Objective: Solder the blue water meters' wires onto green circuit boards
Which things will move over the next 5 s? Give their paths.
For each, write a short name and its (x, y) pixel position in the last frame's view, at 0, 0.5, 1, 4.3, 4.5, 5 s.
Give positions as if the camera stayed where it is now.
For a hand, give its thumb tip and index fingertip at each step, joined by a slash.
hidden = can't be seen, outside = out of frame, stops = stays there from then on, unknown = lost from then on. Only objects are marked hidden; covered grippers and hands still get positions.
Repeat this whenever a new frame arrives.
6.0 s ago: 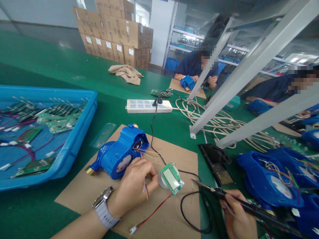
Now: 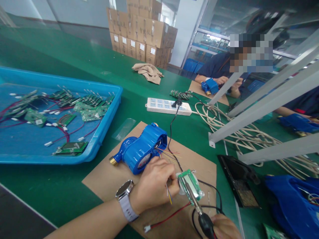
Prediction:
black and red soldering iron: hidden outside outside (222, 234) (227, 231) (226, 233)
left hand: (173, 178)/(172, 182) (173, 177)/(172, 183) (175, 177)/(171, 182) (172, 187)/(179, 189) (177, 185)/(181, 183) (173, 185)/(181, 182)

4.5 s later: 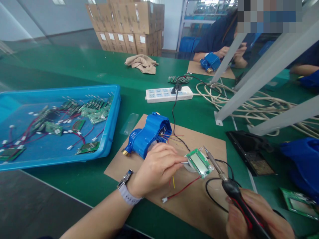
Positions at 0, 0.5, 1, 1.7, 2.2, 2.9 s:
black and red soldering iron: (235, 194) (232, 192) (194, 193) (210, 188) (226, 187) (215, 186)
green circuit board with LCD: (199, 163) (196, 163) (193, 161) stops
bunch of thin coloured meter wires: (177, 169) (177, 170) (173, 175) (184, 168) stops
left hand: (183, 163)/(187, 161) (180, 162)/(187, 160) (176, 159)/(182, 159) (179, 166)/(184, 167) (180, 165)/(183, 170) (180, 164)/(181, 171)
right hand: (215, 203)/(223, 188) (201, 184)/(209, 176) (179, 182)/(177, 187) (189, 172)/(197, 172) (200, 172)/(214, 171) (194, 173)/(201, 169)

